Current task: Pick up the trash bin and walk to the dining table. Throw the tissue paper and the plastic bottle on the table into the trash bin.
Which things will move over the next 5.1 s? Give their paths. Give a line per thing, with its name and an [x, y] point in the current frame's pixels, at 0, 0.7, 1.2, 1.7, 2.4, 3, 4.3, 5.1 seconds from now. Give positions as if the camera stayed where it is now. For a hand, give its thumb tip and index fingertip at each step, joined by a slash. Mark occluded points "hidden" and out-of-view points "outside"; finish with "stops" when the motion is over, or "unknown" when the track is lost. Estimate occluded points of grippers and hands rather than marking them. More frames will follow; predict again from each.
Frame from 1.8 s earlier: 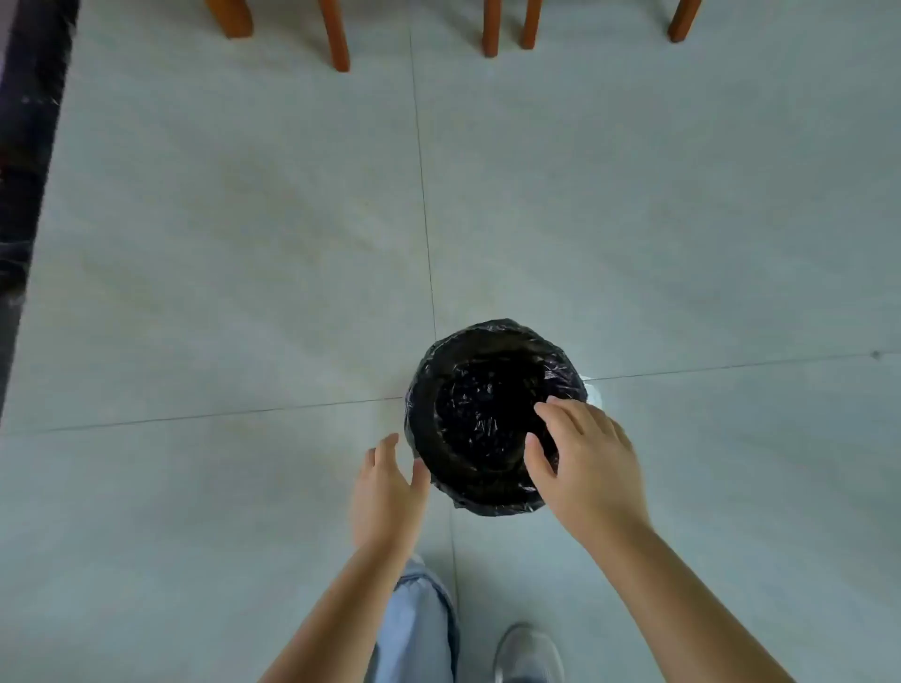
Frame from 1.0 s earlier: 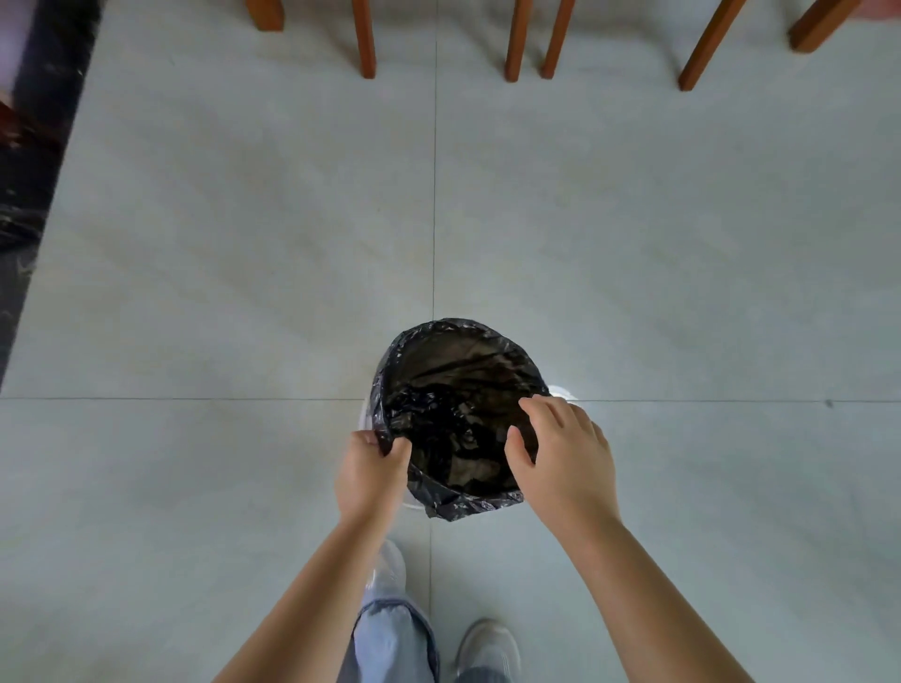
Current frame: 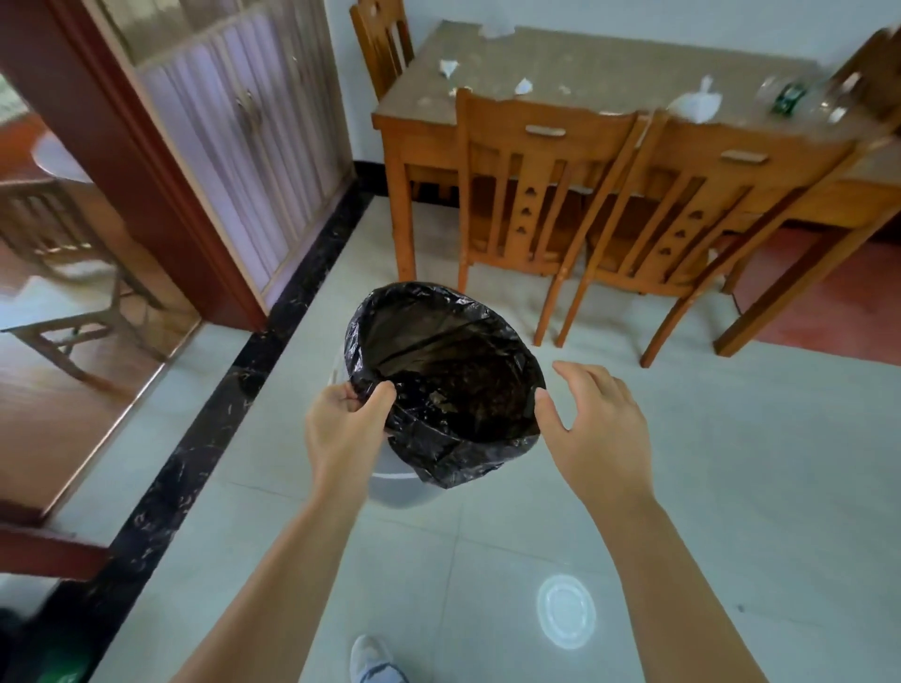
trash bin with black liner: [436, 389] [162, 249] [225, 124] [282, 16] outside outside outside outside
left hand: [387, 384]/[376, 404] [132, 247]/[142, 286] [202, 151]/[200, 170] [256, 48]/[255, 56] outside outside outside outside
right hand: [543, 392]/[557, 365] [373, 270]/[389, 242] [377, 158]/[387, 142] [373, 62]/[382, 54] outside outside outside [491, 17]/[501, 18]

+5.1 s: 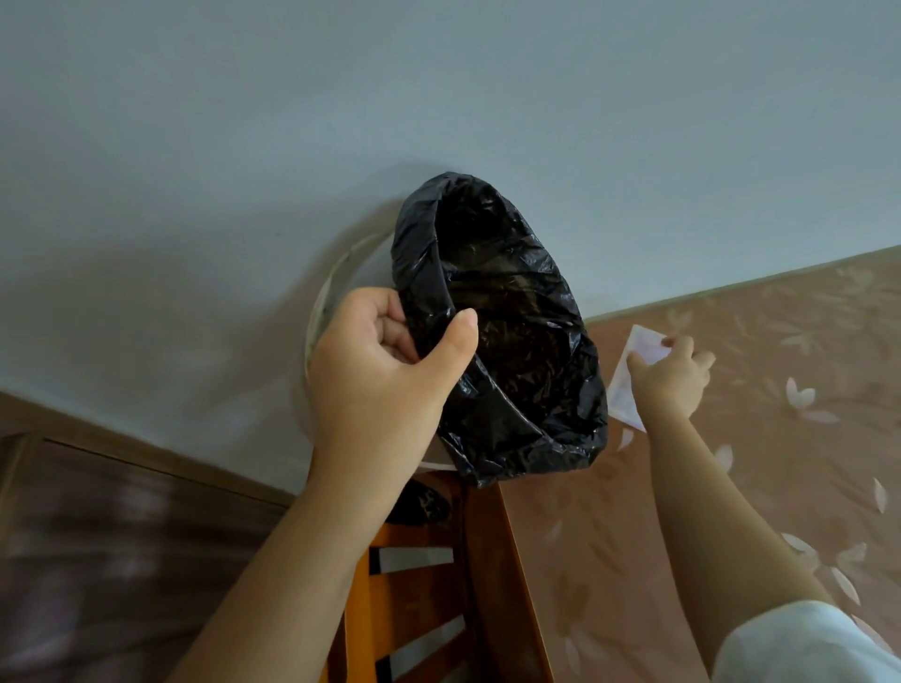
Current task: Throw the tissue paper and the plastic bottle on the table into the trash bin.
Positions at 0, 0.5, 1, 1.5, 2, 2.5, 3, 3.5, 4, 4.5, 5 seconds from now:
trash bin with black liner: [472, 334] [452, 363] [390, 465] [343, 560] outside outside outside outside outside outside outside
clear flat plastic package: [636, 375] [653, 351] [615, 357] [425, 515] outside outside outside outside outside outside outside
left hand: [469, 310]/[429, 322] [439, 337]/[406, 343] [355, 423]/[324, 434] [286, 525]/[259, 520] [285, 654]/[262, 615] outside outside outside outside outside outside
right hand: [638, 356]/[665, 348] [654, 342]/[699, 327] [629, 354]/[742, 293] [423, 449]/[461, 367] outside/[682, 623] outside outside outside outside outside outside

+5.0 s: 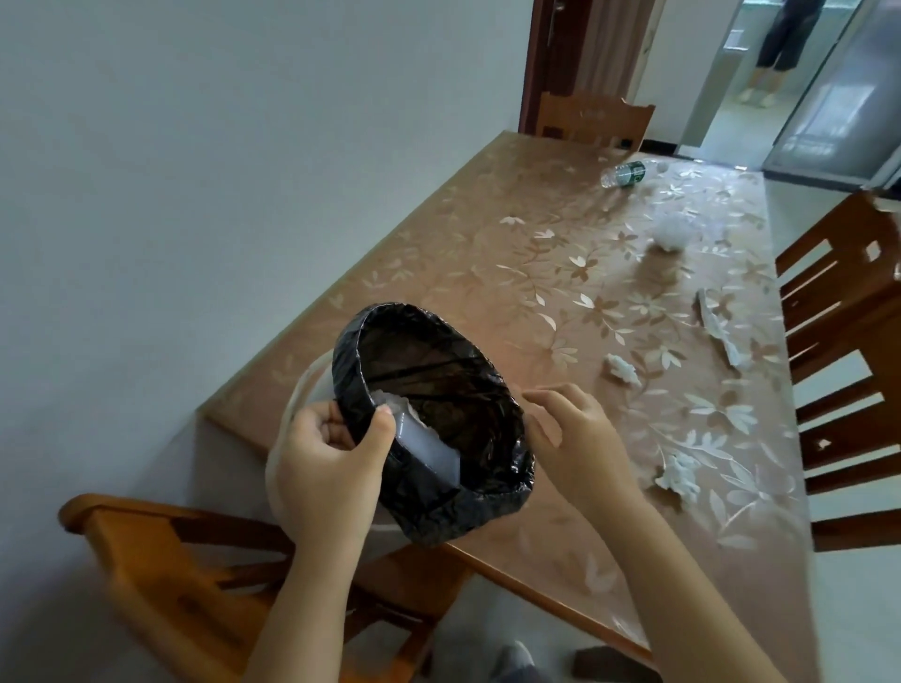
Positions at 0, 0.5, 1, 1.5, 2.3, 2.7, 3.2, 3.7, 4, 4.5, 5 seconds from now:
trash bin with black liner: [417, 425] [509, 483] [640, 437] [676, 429] [684, 469] [686, 468] [757, 497] outside outside outside [848, 369]
clear flat plastic package: [427, 449] [519, 506] [655, 457] [692, 449] [699, 489] [701, 488] [758, 507] outside outside outside [857, 375]
crumpled white tissue: [394, 408] [493, 459] [614, 423] [642, 417] [647, 454] [648, 446] [713, 465] outside outside [869, 396] [816, 370]
crumpled white tissue: [679, 476] [679, 476] [679, 476] [675, 478] [687, 482] [720, 422] [789, 545] outside outside outside [857, 376]
left hand: [384, 408]/[361, 413] [479, 452]/[449, 459] [618, 413]/[592, 432] [660, 415]/[625, 431] [667, 450]/[618, 466] [659, 444]/[629, 461] [718, 467]/[703, 476] outside outside outside/[871, 417] [850, 359]/[835, 392]
right hand: [525, 414]/[522, 393] [682, 562]/[686, 531] [741, 494]/[735, 473] [687, 483]/[678, 461] [714, 489]/[719, 493] [740, 429]/[761, 434] [811, 498]/[794, 463] outside outside outside [802, 334]/[772, 323]

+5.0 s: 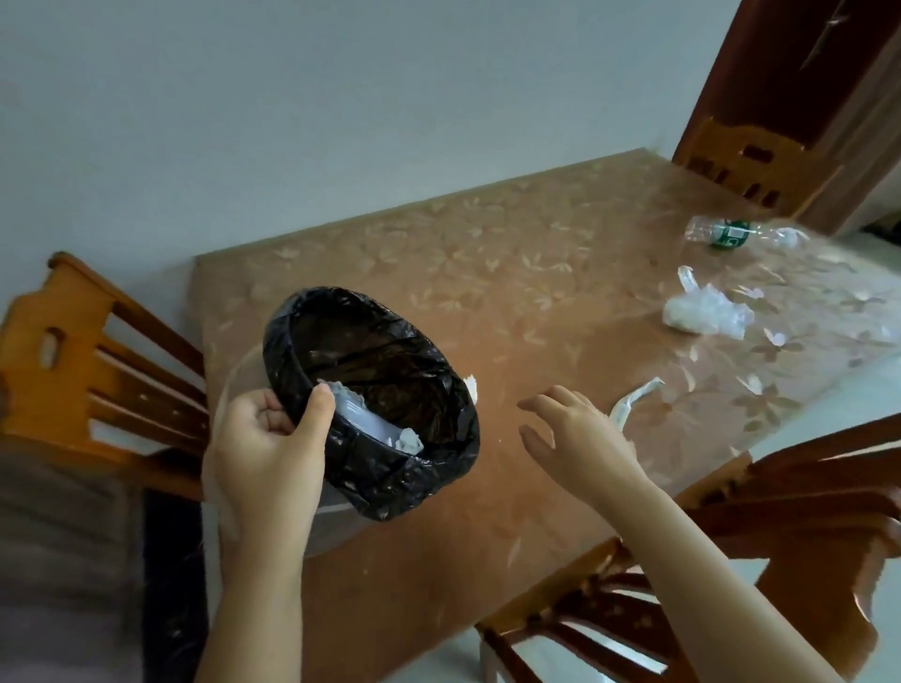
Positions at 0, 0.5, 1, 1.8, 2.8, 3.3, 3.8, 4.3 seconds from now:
trash bin with black liner: [355, 408] [411, 421] [412, 413] [420, 451] [439, 511] [541, 477] [648, 426] [659, 438]
clear flat plastic package: [366, 423] hidden hidden [442, 462] [450, 525] [548, 482] [657, 431] [670, 443]
crumpled white tissue: [345, 396] hidden hidden [395, 440] [416, 498] [521, 462] [632, 414] [639, 426]
crumpled white tissue: [408, 442] [453, 440] [450, 432] [466, 468] [486, 541] [581, 496] [676, 440] [687, 450]
small white tissue wad: [470, 387] [470, 387] [467, 396] [494, 413] [501, 528] [569, 486] [627, 450] [679, 418]
long white paper strip: [629, 401] [629, 401] [629, 401] [629, 401] [629, 401] [629, 401] [629, 401] [608, 440]
left hand: [317, 380]/[297, 405] [396, 394]/[384, 433] [408, 392]/[395, 423] [397, 440]/[395, 462] [397, 506]/[377, 527] [503, 465]/[487, 492] [627, 414]/[634, 448] [650, 426]/[643, 460]
right hand: [521, 420]/[516, 395] [513, 398]/[501, 384] [474, 398]/[461, 383] [502, 413]/[502, 409] [542, 452]/[528, 427] [630, 410]/[616, 395] [655, 390]/[638, 384] [640, 405]/[635, 404]

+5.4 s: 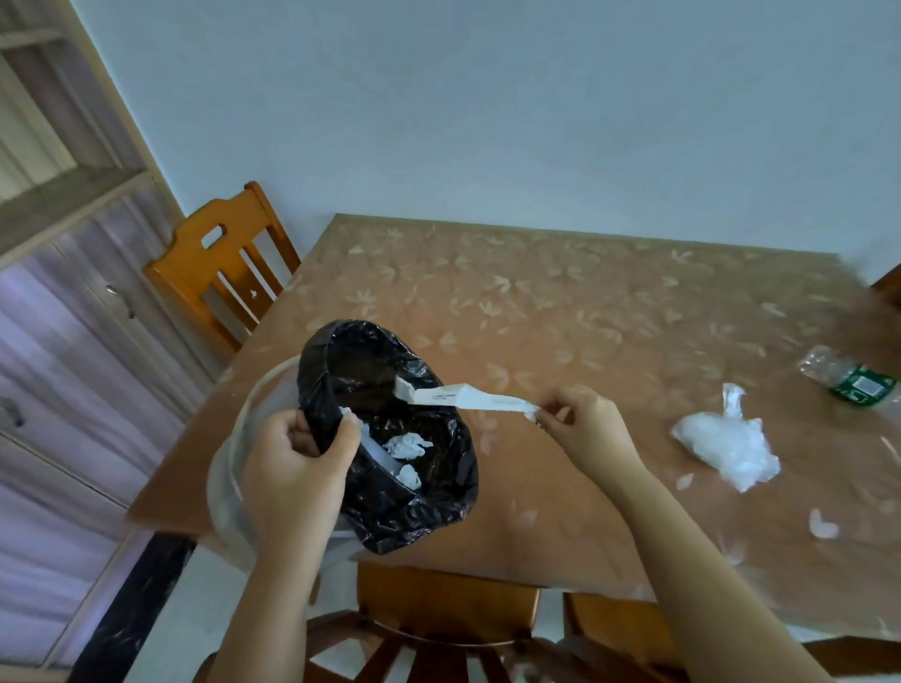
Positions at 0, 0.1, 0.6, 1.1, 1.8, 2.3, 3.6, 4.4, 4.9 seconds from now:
trash bin with black liner: [366, 439] [380, 438] [415, 452] [414, 445] [664, 502] [814, 529] [738, 468] [828, 526] [872, 530]
clear flat plastic package: [377, 452] [393, 453] [416, 459] [419, 458] [671, 516] [823, 541] [742, 479] [831, 533] [887, 555]
crumpled white tissue: [353, 420] [369, 416] [397, 430] [401, 425] [653, 482] [801, 512] [720, 449] hidden hidden
crumpled white tissue: [408, 477] [421, 477] [452, 496] [457, 488] [718, 558] [875, 579] [785, 506] [890, 574] outside
small white tissue wad: [408, 446] [422, 444] [457, 458] [460, 457] [721, 520] [866, 541] [778, 474] [878, 541] hidden
long white paper strip: [465, 399] [440, 408] [420, 417] [456, 441] [721, 505] [855, 524] [772, 462] hidden hidden
crumpled white plastic bag: [728, 445] [728, 445] [728, 445] [728, 445] [728, 445] [728, 445] [763, 472] [857, 471] [849, 486]
left hand: [347, 410]/[328, 432] [357, 410]/[339, 430] [380, 420]/[361, 434] [377, 409]/[366, 417] [626, 467]/[606, 480] [792, 491]/[743, 511] [715, 442]/[683, 454] [785, 479]/[770, 511] [826, 486]/[805, 516]
right hand: [533, 414]/[538, 415] [512, 413]/[516, 411] [438, 405]/[426, 403] [536, 422]/[530, 410] [780, 497]/[774, 478] [845, 494]/[828, 473] [792, 464]/[790, 475] outside [881, 463]/[850, 427]

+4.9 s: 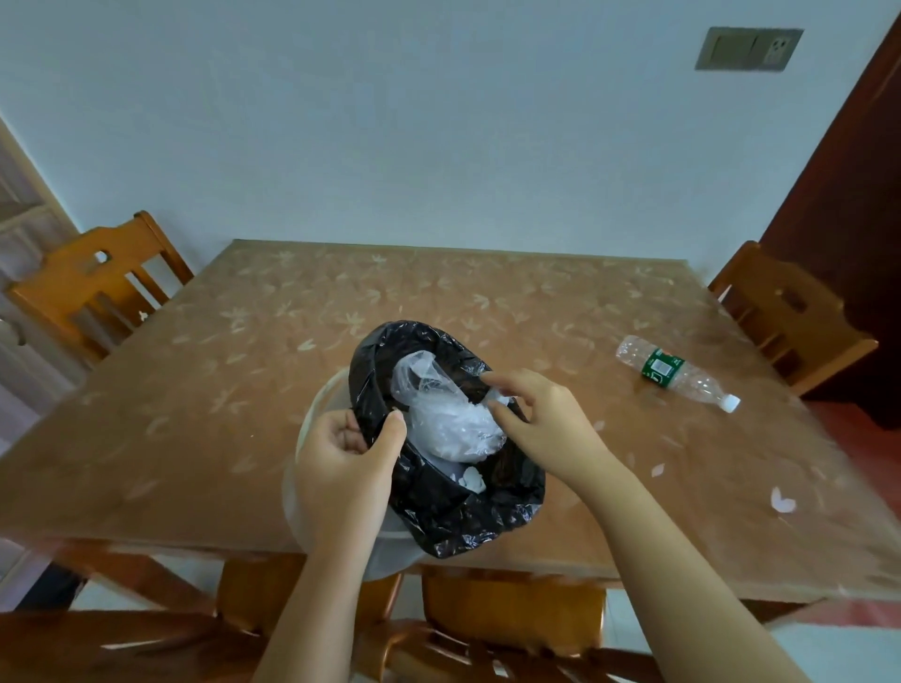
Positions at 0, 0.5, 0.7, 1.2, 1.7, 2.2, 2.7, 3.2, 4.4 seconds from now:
trash bin with black liner: [429, 444] [505, 420] [551, 428] [832, 564] [857, 481] [782, 383] [739, 353] [730, 348] [765, 354]
clear flat plastic package: [438, 462] [512, 440] [560, 450] [835, 592] hidden hidden hidden hidden hidden
crumpled white tissue: [472, 480] [543, 456] [595, 467] outside hidden hidden hidden hidden hidden
crumpled white plastic bag: [449, 417] [523, 402] [569, 411] [821, 526] [851, 476] [778, 382] [735, 352] [725, 347] [767, 360]
plastic bottle with green label: [676, 373] [676, 373] [676, 373] [676, 373] [676, 373] [676, 373] [676, 373] [669, 372] [698, 342]
left hand: [393, 411]/[374, 435] [469, 386]/[454, 406] [516, 396]/[500, 413] [748, 516]/[750, 567] [792, 448]/[790, 479] [739, 365]/[754, 377] [712, 341]/[702, 365] [715, 338]/[698, 365] [729, 340]/[744, 355]
right hand: [489, 400]/[476, 374] [624, 449]/[621, 429] [687, 487]/[684, 462] outside outside [856, 447]/[842, 431] [751, 392]/[744, 380] [723, 401]/[717, 388] [792, 316]/[789, 309]

